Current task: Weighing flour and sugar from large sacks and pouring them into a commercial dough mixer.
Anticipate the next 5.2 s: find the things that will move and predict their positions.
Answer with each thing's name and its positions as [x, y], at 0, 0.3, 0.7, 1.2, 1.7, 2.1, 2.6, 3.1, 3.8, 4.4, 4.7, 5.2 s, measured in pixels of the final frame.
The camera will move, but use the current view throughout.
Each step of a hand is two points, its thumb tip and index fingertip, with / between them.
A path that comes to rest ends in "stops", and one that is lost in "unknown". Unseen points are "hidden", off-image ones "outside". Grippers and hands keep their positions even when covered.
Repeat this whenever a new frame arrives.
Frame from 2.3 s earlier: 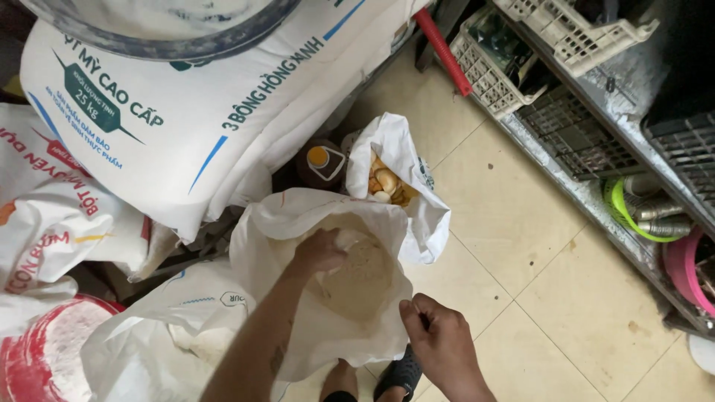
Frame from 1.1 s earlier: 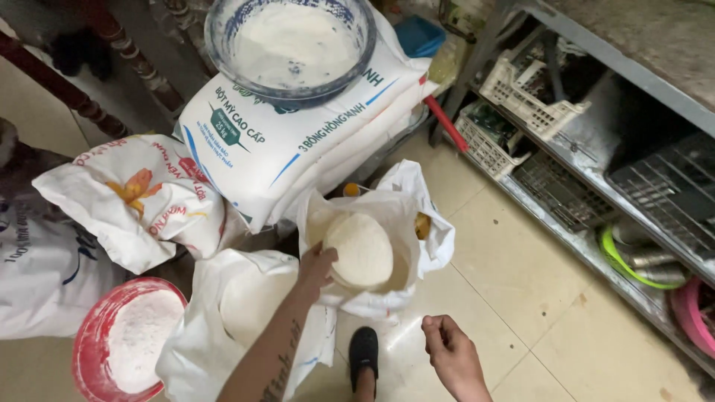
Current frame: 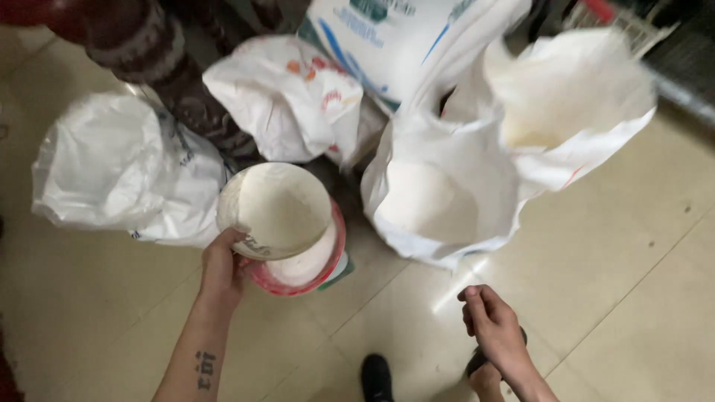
white plastic scoop bowl: [275, 210] [261, 256] [268, 260] [265, 256] [257, 255] [260, 261] [261, 263] [255, 263] [251, 270] [248, 276] [246, 277] [254, 278]
left hand: [237, 234]/[246, 236] [240, 262]/[234, 259] [251, 254]/[230, 247] [250, 248]/[229, 241] [244, 251]/[221, 241] [252, 253]/[232, 241] [251, 253]/[228, 243] [244, 253]/[221, 246] [236, 263]/[214, 261] [227, 273]/[217, 273] [222, 276]/[219, 274] [237, 271]/[226, 275]
right hand: [469, 290]/[457, 305] [438, 324]/[430, 333] [438, 347]/[431, 353] [441, 351]/[436, 359] [431, 348]/[426, 355] [429, 348]/[423, 355] [426, 344]/[421, 351] stops

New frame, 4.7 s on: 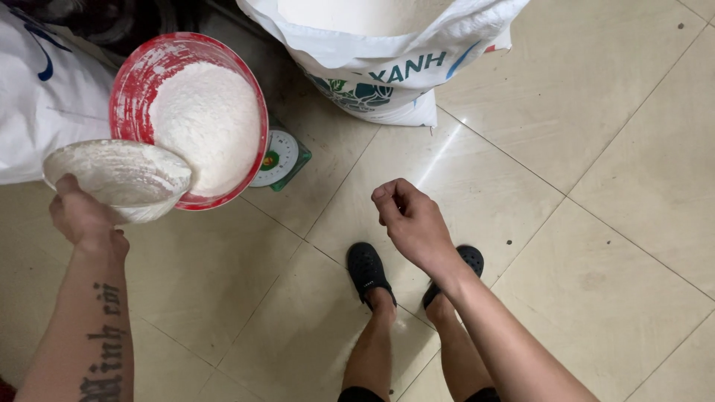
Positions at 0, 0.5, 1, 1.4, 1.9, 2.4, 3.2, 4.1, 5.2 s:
white plastic scoop bowl: [117, 179] [134, 177] [130, 187] [78, 183] outside outside outside hidden hidden
left hand: [63, 182]/[70, 183] [90, 170]/[88, 182] [86, 189]/[97, 195] [10, 194]/[50, 196] outside unknown
right hand: [378, 193]/[375, 207] [383, 195]/[379, 210] [392, 190]/[388, 203] [422, 172]/[414, 189] outside outside outside unknown

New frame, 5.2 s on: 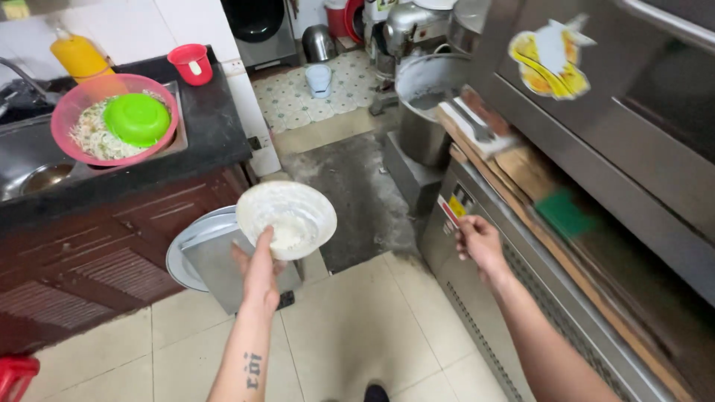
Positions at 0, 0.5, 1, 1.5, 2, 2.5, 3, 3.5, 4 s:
white plastic scoop bowl: [286, 219] [323, 124] [409, 113] [454, 116] [466, 136] [462, 148] [434, 158] [414, 240] outside
left hand: [274, 225]/[236, 244] [314, 121]/[287, 132] [400, 104]/[383, 106] [456, 117]/[451, 102] [472, 142]/[462, 130] [466, 149]/[461, 132] [432, 143]/[435, 148] [415, 216]/[434, 236] outside
right hand: [461, 221]/[455, 225] [443, 147]/[440, 150] [452, 160]/[448, 165] [476, 161]/[472, 167] [472, 164]/[469, 168] [456, 182]/[452, 184] [429, 199]/[427, 199] [319, 271]/[325, 274] outside

